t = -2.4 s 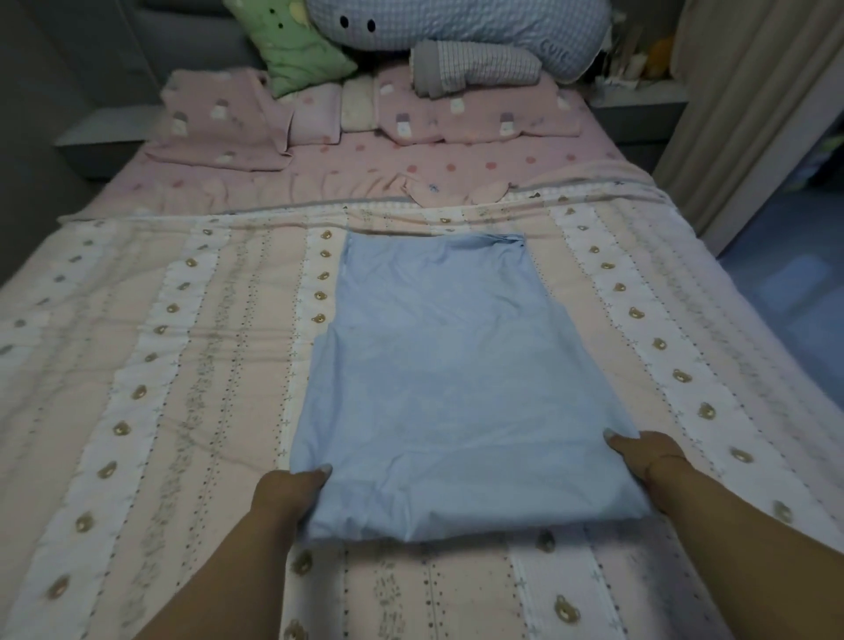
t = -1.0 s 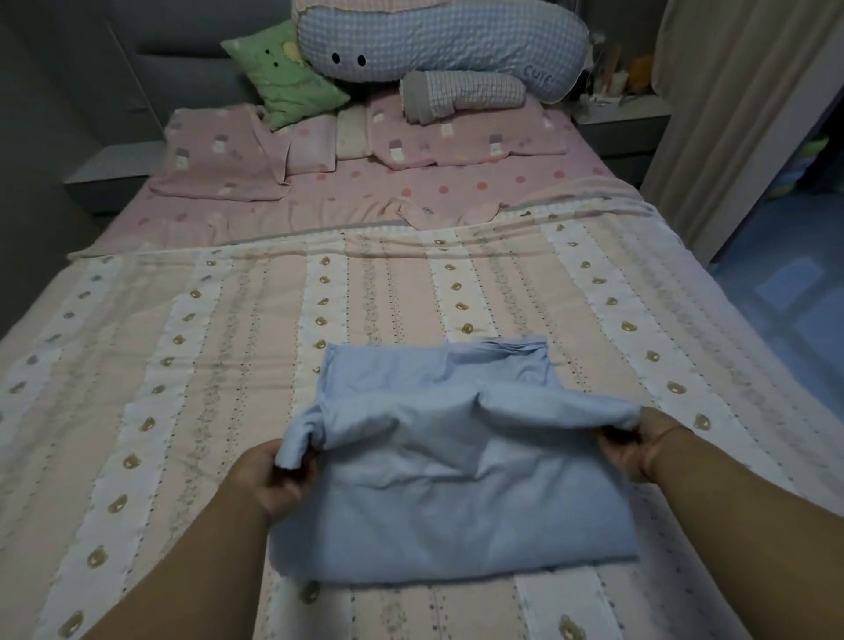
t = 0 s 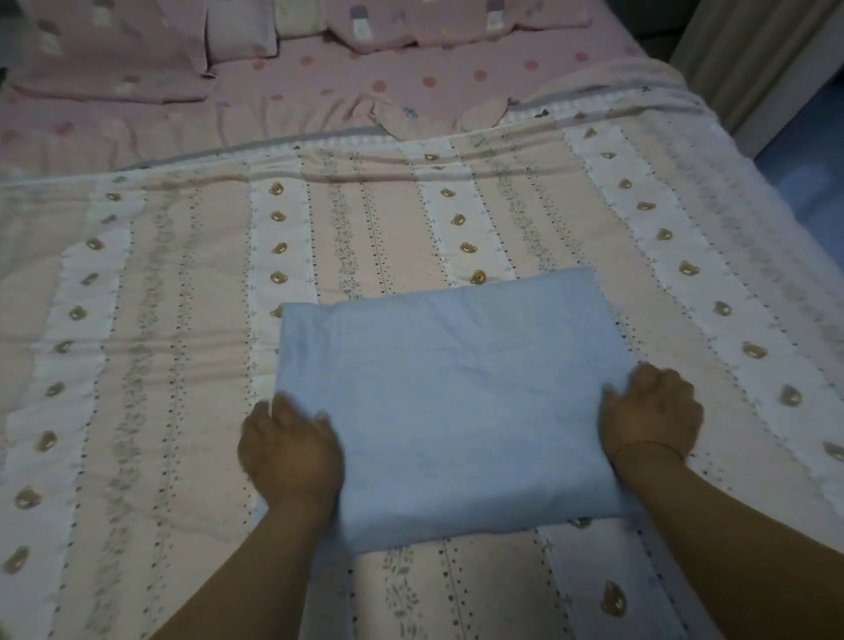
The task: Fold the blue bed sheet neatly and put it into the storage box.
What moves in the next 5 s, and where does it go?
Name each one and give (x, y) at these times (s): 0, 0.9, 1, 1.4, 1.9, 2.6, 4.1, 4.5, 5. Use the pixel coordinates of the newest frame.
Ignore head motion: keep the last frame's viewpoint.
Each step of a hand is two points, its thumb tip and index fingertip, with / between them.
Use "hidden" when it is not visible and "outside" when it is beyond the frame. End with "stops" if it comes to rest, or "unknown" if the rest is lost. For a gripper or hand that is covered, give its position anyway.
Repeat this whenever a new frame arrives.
light blue bed sheet: (455, 409) (468, 418) (481, 421) (601, 452) outside hidden outside outside outside
left hand: (318, 418)/(285, 415) (359, 396)/(346, 395) (373, 384)/(361, 381) (469, 367)/(445, 351) outside unknown
right hand: (612, 386)/(644, 386) (586, 372)/(609, 372) (604, 372)/(624, 373) (828, 420)/(817, 424) unknown

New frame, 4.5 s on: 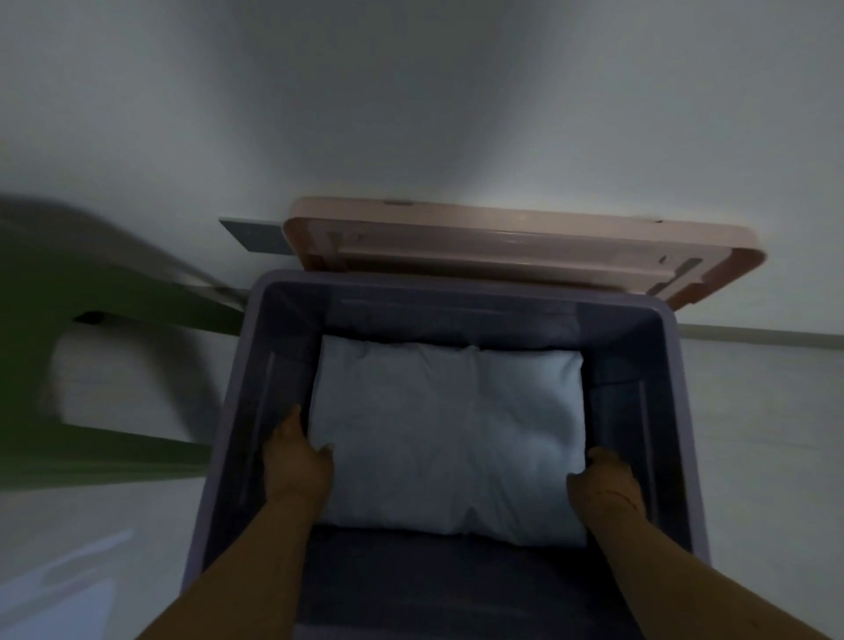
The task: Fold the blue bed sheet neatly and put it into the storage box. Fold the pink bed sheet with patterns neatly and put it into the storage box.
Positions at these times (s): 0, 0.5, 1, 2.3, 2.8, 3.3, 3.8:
light blue bed sheet: (448, 439) (433, 483) (433, 483) (433, 483) (433, 483) hidden hidden
left hand: (329, 444)/(293, 409) (368, 428)/(322, 397) (355, 380)/(307, 350) unknown
right hand: (571, 477)/(588, 456) (552, 440)/(571, 428) (552, 360)/(556, 364) unknown

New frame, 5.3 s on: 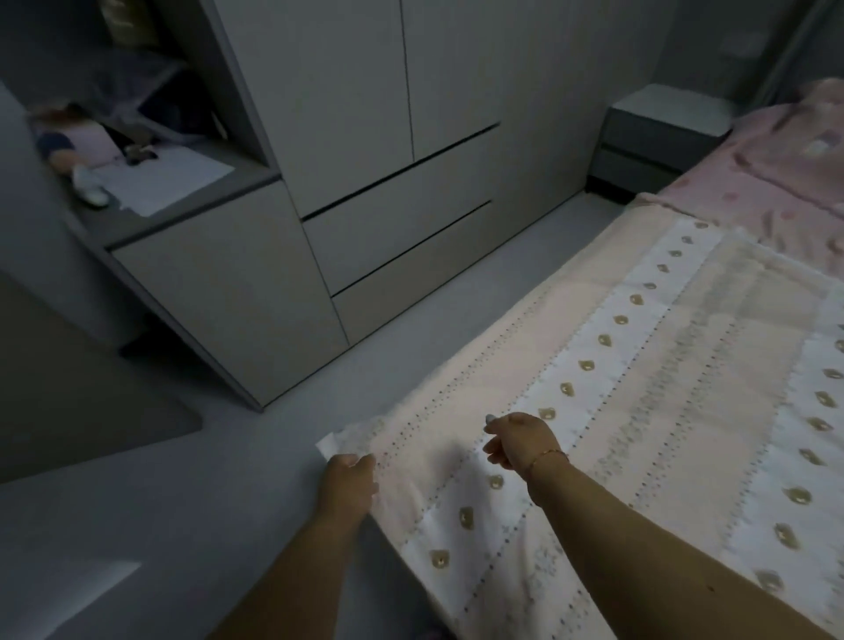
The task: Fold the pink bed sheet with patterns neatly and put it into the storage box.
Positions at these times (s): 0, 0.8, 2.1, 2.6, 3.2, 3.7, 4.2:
pink and white striped patterned sheet: (673, 422) (527, 382) (535, 389) (710, 473) outside outside hidden
left hand: (376, 457)/(372, 466) (326, 412)/(343, 420) (369, 309)/(378, 308) (469, 373)/(487, 380) outside unknown
right hand: (487, 417)/(484, 435) (403, 427)/(418, 420) (399, 316)/(382, 300) (597, 382)/(597, 362) outside unknown

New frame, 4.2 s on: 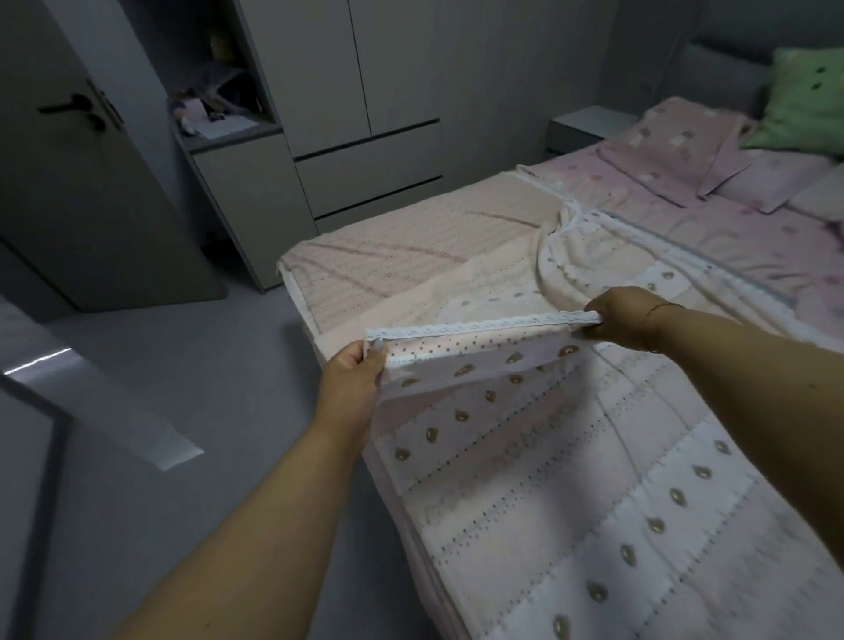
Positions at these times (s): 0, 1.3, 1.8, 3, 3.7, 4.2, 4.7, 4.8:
pink and white striped patterned sheet: (600, 409) (817, 633) (835, 585) outside outside outside outside outside
left hand: (389, 333)/(389, 351) outside unknown
right hand: (574, 333)/(590, 337) outside outside unknown

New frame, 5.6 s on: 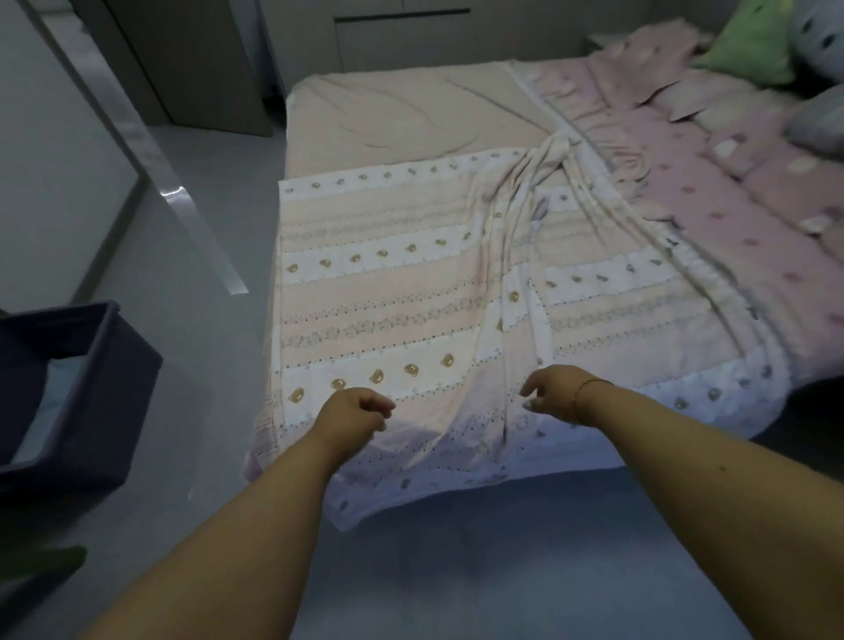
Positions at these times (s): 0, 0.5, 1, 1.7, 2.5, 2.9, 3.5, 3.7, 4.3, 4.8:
pink and white striped patterned sheet: (501, 303) (501, 303) (501, 303) (507, 271) (479, 288) (461, 300) (469, 285) (467, 285) (469, 298) (472, 302)
left hand: (376, 424)/(393, 409) (506, 331)/(515, 329) (602, 251)/(602, 252) (686, 275)/(684, 274) (596, 269)/(584, 267) (545, 271)/(524, 264) (600, 248)/(602, 243) (595, 247)/(592, 248) (621, 286)/(606, 295) (651, 286)/(640, 287)
right hand: (521, 402)/(522, 391) (605, 340)/(609, 337) (694, 269)/(701, 279) (735, 298)/(747, 299) (707, 270)/(717, 267) (592, 255)/(602, 257) (593, 231)/(574, 251) (611, 224)/(589, 243) (629, 249)/(625, 244) (657, 275)/(636, 279)

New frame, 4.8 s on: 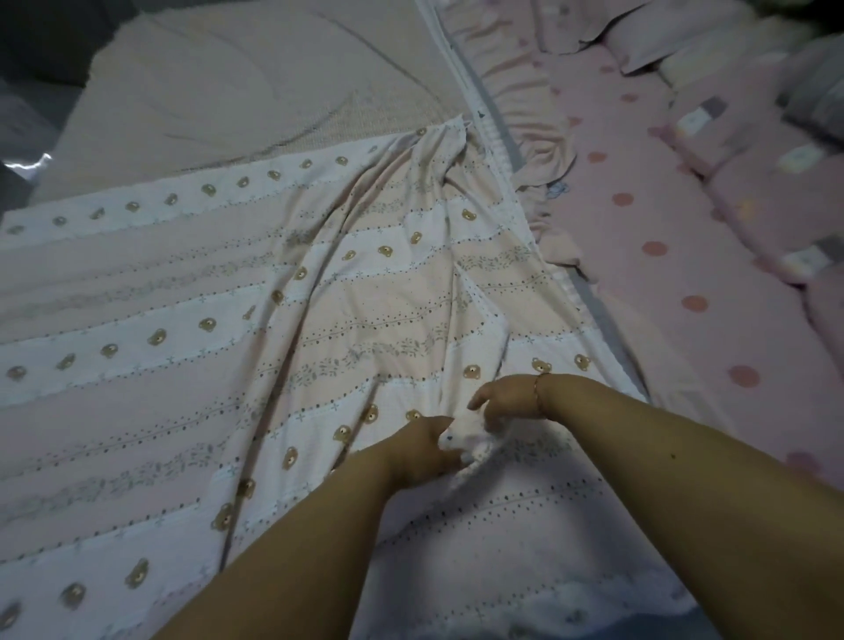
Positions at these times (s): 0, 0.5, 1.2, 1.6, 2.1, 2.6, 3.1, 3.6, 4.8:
pink and white striped patterned sheet: (316, 369) (306, 378) (290, 416) (297, 431) (322, 462) (296, 431) (319, 383) (319, 383) (269, 353)
left hand: (470, 452)/(466, 439) (470, 502)/(455, 491) outside outside outside outside outside outside outside
right hand: (488, 426)/(471, 411) (505, 478)/(523, 464) (634, 633)/outside outside outside outside outside outside outside

